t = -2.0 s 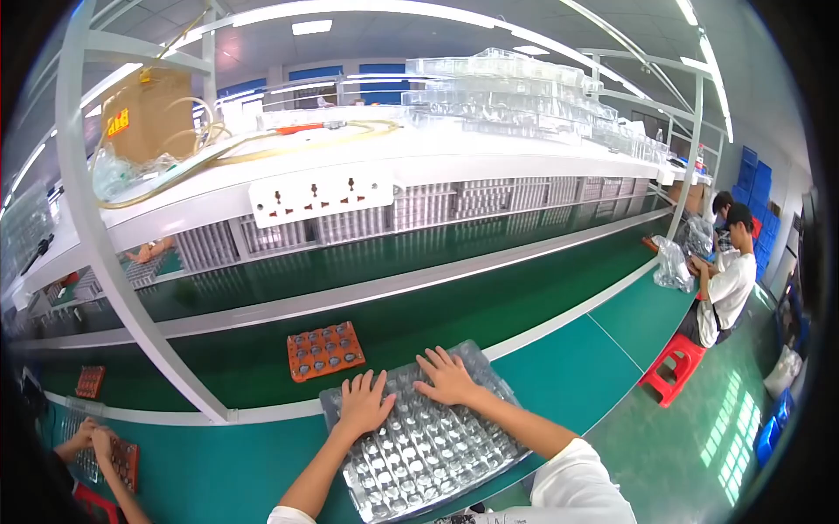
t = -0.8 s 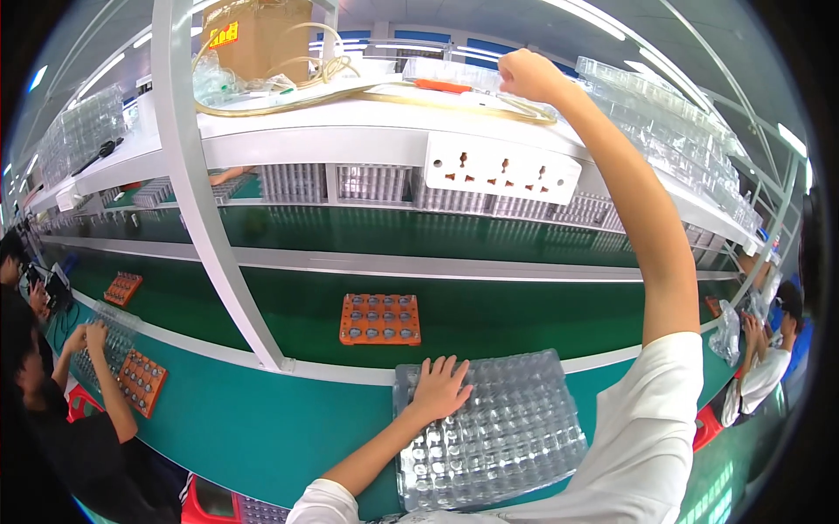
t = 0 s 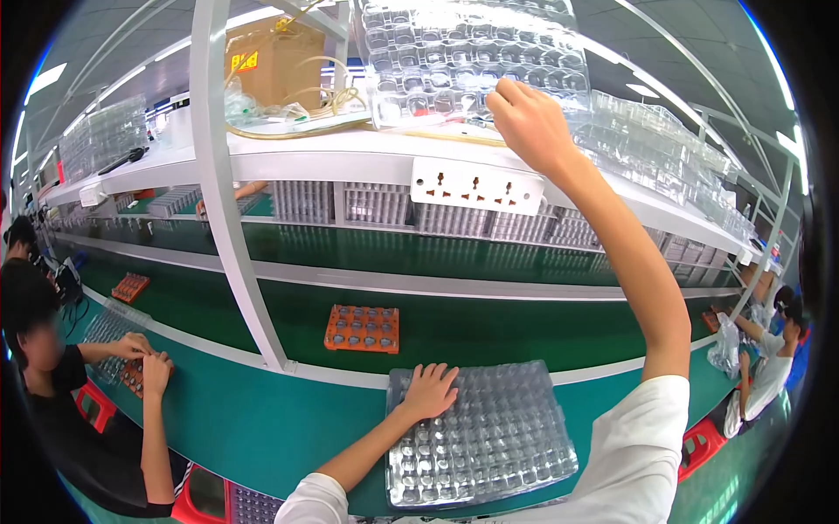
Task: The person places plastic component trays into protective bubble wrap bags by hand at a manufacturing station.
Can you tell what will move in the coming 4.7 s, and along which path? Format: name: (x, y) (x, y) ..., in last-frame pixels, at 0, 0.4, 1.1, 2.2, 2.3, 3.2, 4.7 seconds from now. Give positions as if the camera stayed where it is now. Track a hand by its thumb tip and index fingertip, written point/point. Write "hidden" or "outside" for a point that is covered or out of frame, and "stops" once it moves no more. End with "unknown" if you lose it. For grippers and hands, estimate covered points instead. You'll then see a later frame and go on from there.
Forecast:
clear plastic blister tray: (475, 59) (385, 347) (436, 454) (464, 432) stops
left hand: (455, 391)/(454, 369) (395, 368)/(407, 359) (346, 439)/(342, 423) (397, 406)/(386, 417) (398, 408)/(384, 420) (405, 403)/(390, 416) (415, 413)/(396, 425)
right hand: (499, 112)/(505, 111) (551, 349)/(556, 348) (545, 433)/(535, 419) (572, 406)/(561, 396) (573, 408)/(562, 398) (395, 337)/(416, 360) (390, 356)/(412, 360)

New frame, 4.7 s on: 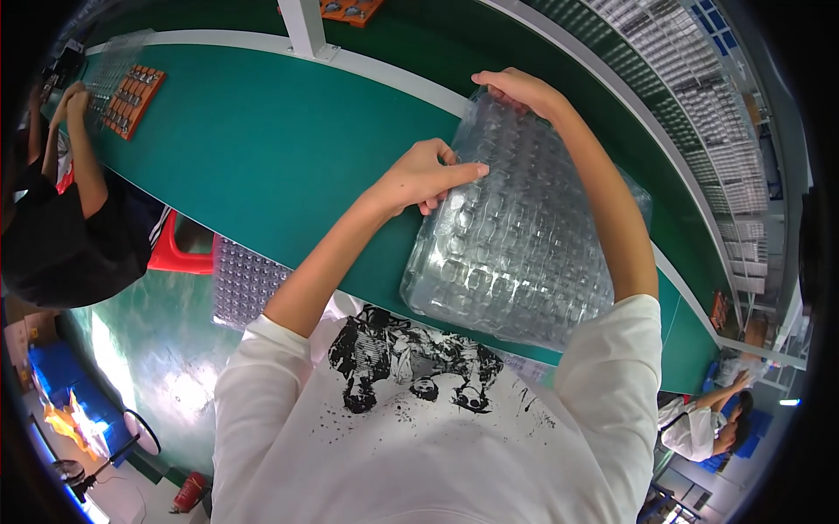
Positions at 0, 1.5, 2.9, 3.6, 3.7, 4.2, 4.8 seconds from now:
clear plastic blister tray: (524, 225) (519, 230) (528, 248) (529, 276) (527, 280) (515, 288) (513, 289)
left hand: (489, 171)/(449, 176) (479, 168)/(443, 150) (488, 238)/(502, 206) (593, 267)/(612, 240) (587, 272)/(606, 246) (575, 277)/(594, 251) (576, 274)/(597, 250)
right hand: (475, 79)/(502, 98) (487, 63)/(506, 84) (488, 59)/(499, 67) (515, 353)/(504, 323) (515, 348)/(503, 317) (486, 350)/(491, 327) (478, 351)/(467, 318)

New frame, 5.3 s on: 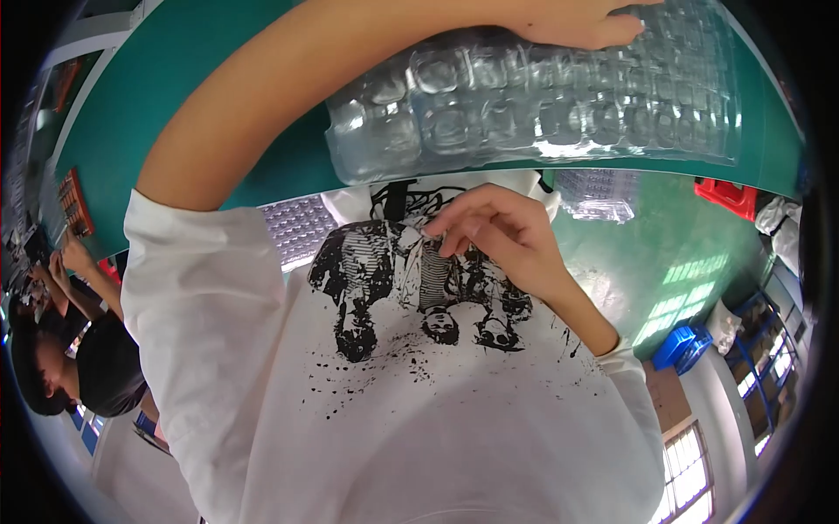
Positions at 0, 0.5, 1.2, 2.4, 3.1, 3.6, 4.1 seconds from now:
clear plastic blister tray: (537, 85) (542, 50) (533, 46) (572, 59) (602, 37) (596, 28) (591, 34)
left hand: (634, 25)/outside (614, 34)/outside (612, 29)/(650, 5) (590, 25)/(642, 18) (613, 41)/(636, 17) (602, 42)/(627, 21) (591, 43)/(620, 20)
right hand: (471, 229)/(444, 219) (740, 176)/(733, 154) (729, 158)/(721, 137) (717, 161)/(698, 171) (710, 160)/(685, 166) (700, 181)/(685, 180) (676, 167)/(662, 169)

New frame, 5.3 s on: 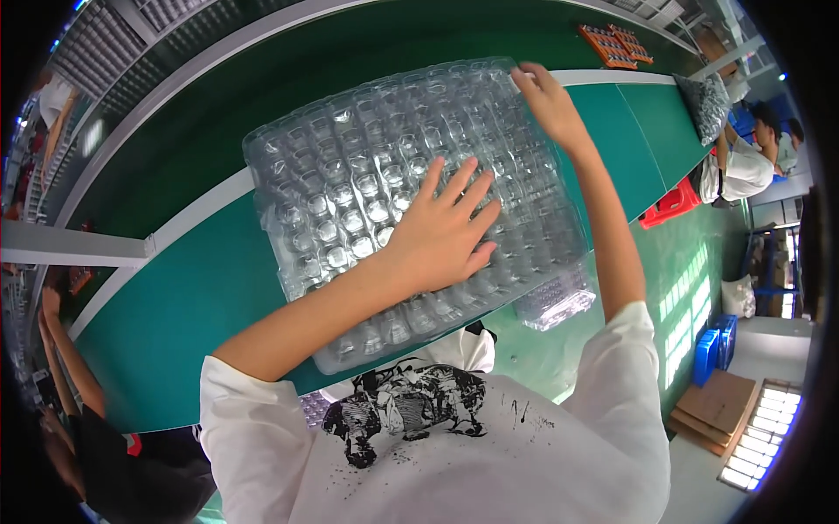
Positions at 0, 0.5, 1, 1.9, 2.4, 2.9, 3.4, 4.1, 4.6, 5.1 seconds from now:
clear plastic blister tray: (413, 210) (412, 206) (414, 209) (415, 208) (414, 208) (413, 204) (411, 224) (397, 222) (407, 207) (412, 202)
right hand: (512, 73)/(519, 66) (456, 24)/(499, 60) (457, 30)/(477, 53) (449, 43)/(470, 58) (353, 92)/(374, 90) (328, 88)/(347, 91) (342, 90)/(366, 93) (334, 103)/(347, 105) (343, 98)/(358, 105) (406, 10)/(430, 27)

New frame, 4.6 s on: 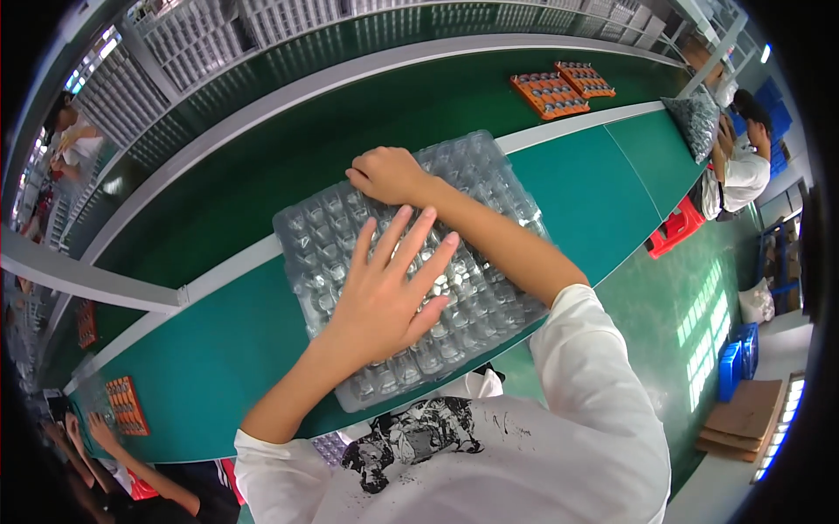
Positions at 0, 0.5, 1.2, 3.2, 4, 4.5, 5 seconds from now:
clear plastic blister tray: hidden hidden hidden hidden (374, 295) (404, 261) (413, 267)
left hand: (444, 307)/(452, 250) (435, 311)/(441, 261) (432, 300)/(438, 259) (434, 302)/(437, 266) (283, 314)/(259, 284) (344, 329)/(294, 298) (345, 329)/(303, 299)
right hand: (352, 172)/(366, 177) (399, 89)/(422, 101) (410, 81)/(411, 77) unknown

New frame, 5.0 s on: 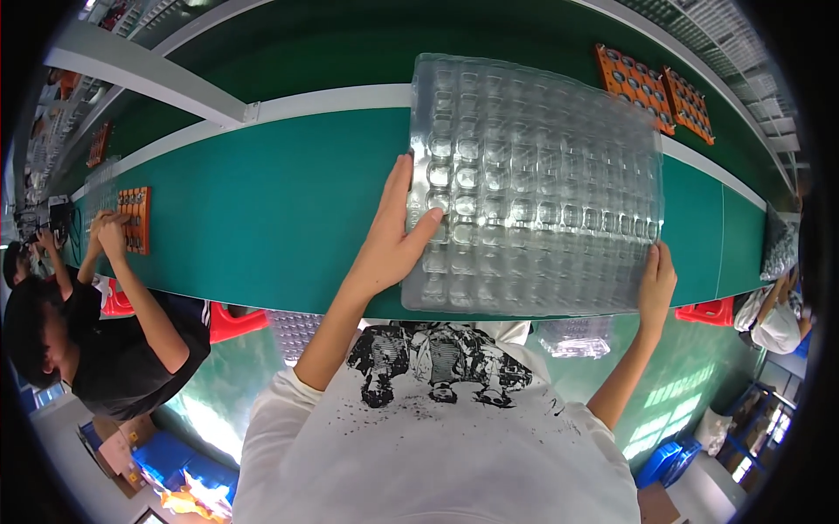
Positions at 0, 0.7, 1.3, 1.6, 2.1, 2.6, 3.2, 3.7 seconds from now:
clear plastic blister tray: (535, 190) (525, 201) (524, 224) (517, 226) (512, 211) (512, 203) (535, 201) (523, 202)
left hand: (438, 213)/(404, 160) (469, 53)/(455, 47) (520, 80)/(500, 91) (523, 81)/(501, 88) (523, 66)/(507, 70) (498, 200)/(498, 153) (497, 210)/(503, 165) (490, 214)/(493, 167)
right hand: (659, 248)/(659, 242) (616, 99)/(621, 98) (599, 83)/(604, 81) (555, 57)/(553, 61) (595, 129)/(605, 159) (536, 334)/(578, 309) (594, 254)/(615, 265) (725, 120)/(726, 147)

